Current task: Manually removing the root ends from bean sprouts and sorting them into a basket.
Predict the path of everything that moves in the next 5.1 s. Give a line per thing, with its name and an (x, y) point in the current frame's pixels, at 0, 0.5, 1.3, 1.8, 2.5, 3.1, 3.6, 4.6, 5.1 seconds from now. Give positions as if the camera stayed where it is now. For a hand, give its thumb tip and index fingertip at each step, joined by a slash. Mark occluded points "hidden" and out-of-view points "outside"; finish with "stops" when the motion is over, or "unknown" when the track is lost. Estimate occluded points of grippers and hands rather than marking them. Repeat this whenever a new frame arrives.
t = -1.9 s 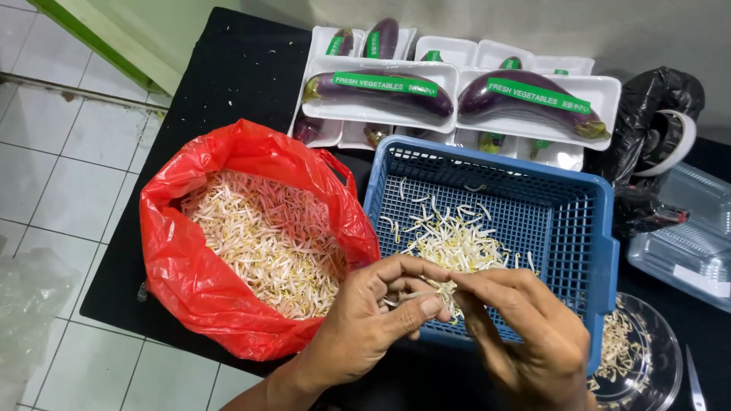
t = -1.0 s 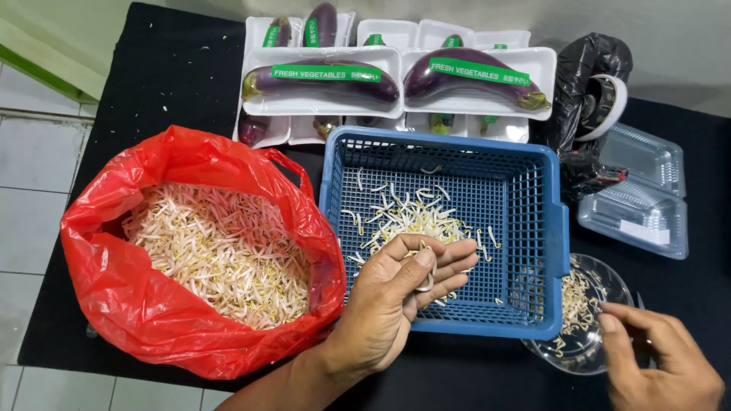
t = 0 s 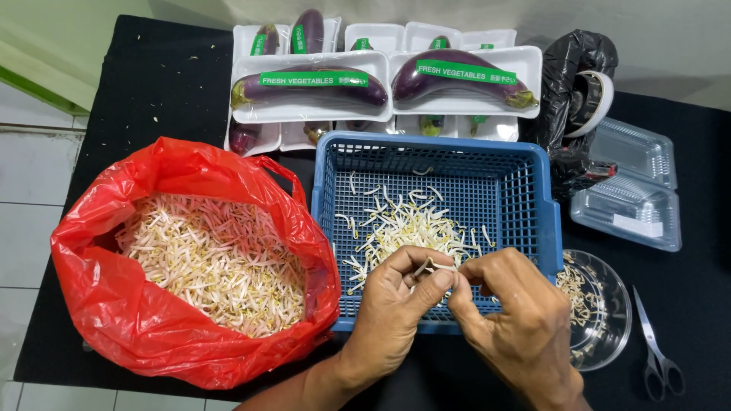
small bunch of bean sprouts: (436, 267) (435, 269) (431, 283) (441, 275) (431, 276) hidden hidden hidden hidden
left hand: (448, 275)/(448, 263) (447, 272)/(442, 274) (424, 251)/(456, 240) (418, 245)/(446, 240) (467, 288)/(462, 295) (417, 247)/(438, 221) (444, 289)/(431, 247) (250, 264)/(260, 242) (256, 249)/(262, 249)
right hand: (453, 270)/(465, 281) (455, 284)/(456, 278) (498, 317)/(503, 290) (451, 278)/(457, 274) (482, 293)/(479, 300) (531, 321)/(528, 304) (438, 292)/(436, 287) (611, 294)/(612, 274) (587, 269)/(597, 235)

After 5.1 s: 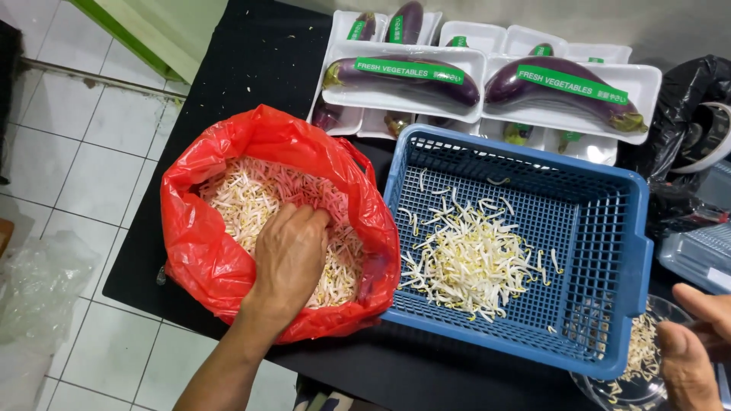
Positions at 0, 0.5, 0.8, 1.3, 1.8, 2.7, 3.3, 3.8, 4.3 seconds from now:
small bunch of bean sprouts: hidden (317, 233) (358, 264) (463, 260) hidden hidden (490, 294) (549, 273) (517, 301)
left hand: (316, 226)/(321, 228) (310, 229)/(314, 228) (353, 252)/(354, 231) (472, 275)/(461, 217) (455, 242)/(475, 232) (488, 269)/(504, 245) (489, 260)/(513, 224) (554, 283)/(560, 277) (564, 301)/(564, 292)
right hand: (664, 321)/(683, 287) (500, 315)/(491, 278) (426, 311)/(422, 279) (469, 269)/(476, 254) (496, 270)/(500, 253) (612, 327)/(598, 334) (487, 310)/(506, 281) (548, 295)/(562, 285) (549, 301)/(559, 292)

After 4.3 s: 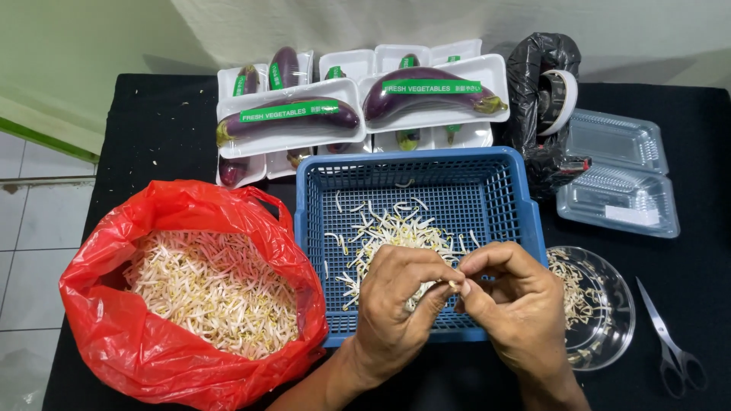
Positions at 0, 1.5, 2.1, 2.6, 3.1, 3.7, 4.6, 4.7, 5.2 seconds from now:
small bunch of bean sprouts: hidden (240, 270) (382, 276) (437, 241) (398, 252) (411, 265) (415, 268) (416, 270) (413, 257)
left hand: (455, 282)/(456, 274) (232, 279)/(232, 284) (378, 285)/(369, 288) (400, 272)/(393, 230) (402, 265)/(372, 221) (408, 262)/(409, 252) (413, 268)/(410, 264) (413, 272)/(413, 267) (404, 260)/(402, 255)
right hand: (455, 283)/(462, 272) (472, 286)/(468, 254) (394, 279)/(398, 269) (448, 249)/(450, 249) (412, 259)/(411, 256) (412, 266)/(418, 257) (423, 266)/(418, 264) (422, 266)/(427, 268) (427, 262)/(424, 259)

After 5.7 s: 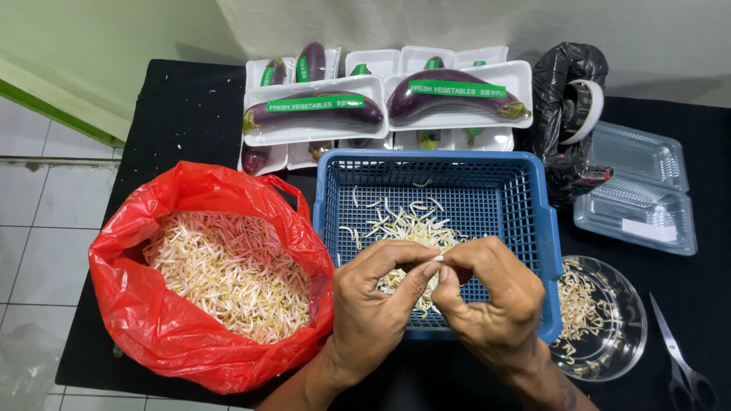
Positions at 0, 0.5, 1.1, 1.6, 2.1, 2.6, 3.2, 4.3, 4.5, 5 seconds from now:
small bunch of bean sprouts: hidden hidden hidden (236, 270) (459, 263) (433, 260) (431, 249) (449, 255) (453, 269) (416, 249)
left hand: (438, 265)/(437, 254) (341, 265)/(359, 227) (264, 260)/(279, 268) (234, 269)/(233, 260) (459, 263)/(458, 255) (386, 209)/(463, 210) (422, 229)/(441, 220) (449, 255)/(447, 254) (453, 269)/(446, 277) (382, 207)/(441, 206)
right hand: (445, 263)/(443, 267) (624, 310)/(615, 298) (609, 282)/(624, 269) (592, 281)/(605, 253) (467, 273)/(465, 247) (482, 260)/(481, 243) (458, 249)/(456, 244) (458, 254)/(458, 246) (469, 275)/(472, 283) (588, 296)/(588, 285)

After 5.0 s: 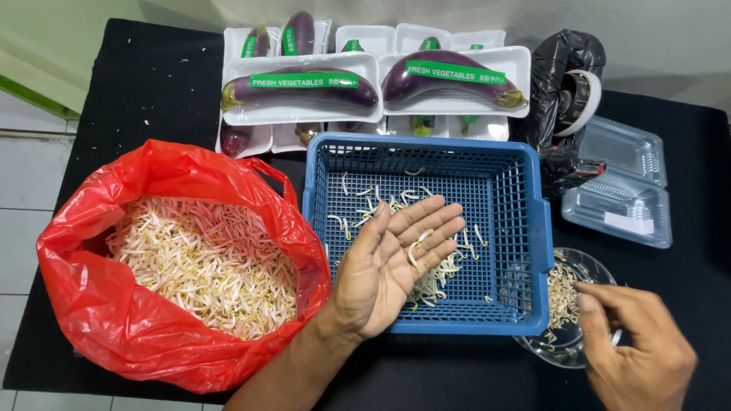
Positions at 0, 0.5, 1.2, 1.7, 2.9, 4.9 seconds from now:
small bunch of bean sprouts: (417, 247) (421, 262) (419, 253) (446, 259) (419, 258) hidden
left hand: (383, 202)/(442, 202) (389, 213)/(439, 207) (443, 251)/(447, 252) (445, 262)/(445, 271) (407, 232)/(440, 200) (234, 270)/(233, 275)
right hand: (584, 294)/(583, 284) (440, 256)/(434, 237) (460, 248)/(464, 227) (449, 254)/(458, 259) (428, 266)/(434, 270) unknown

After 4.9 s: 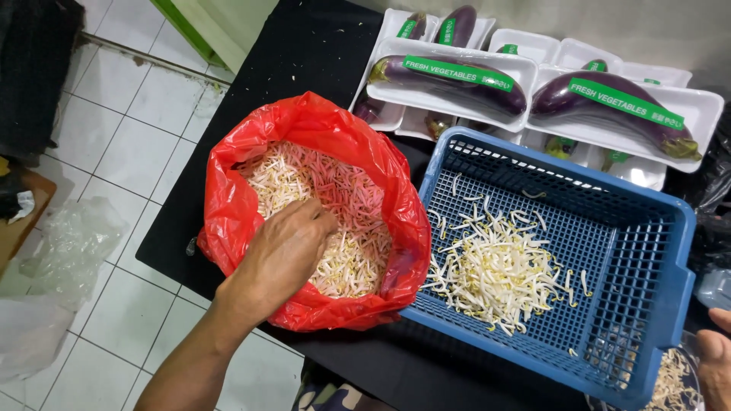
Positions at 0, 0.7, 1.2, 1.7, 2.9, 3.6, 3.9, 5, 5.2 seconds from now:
small bunch of bean sprouts: hidden (308, 220) (342, 228) (460, 235) (548, 264) (504, 268) (510, 274) stops
left hand: (328, 232)/(326, 236) (293, 190)/(314, 190) (326, 182)/(340, 189) (451, 191)/(479, 198) (541, 252)/(540, 267) (555, 276)/(548, 279) (563, 287)/(549, 294) (486, 200)/(583, 225) (474, 201)/(577, 220)

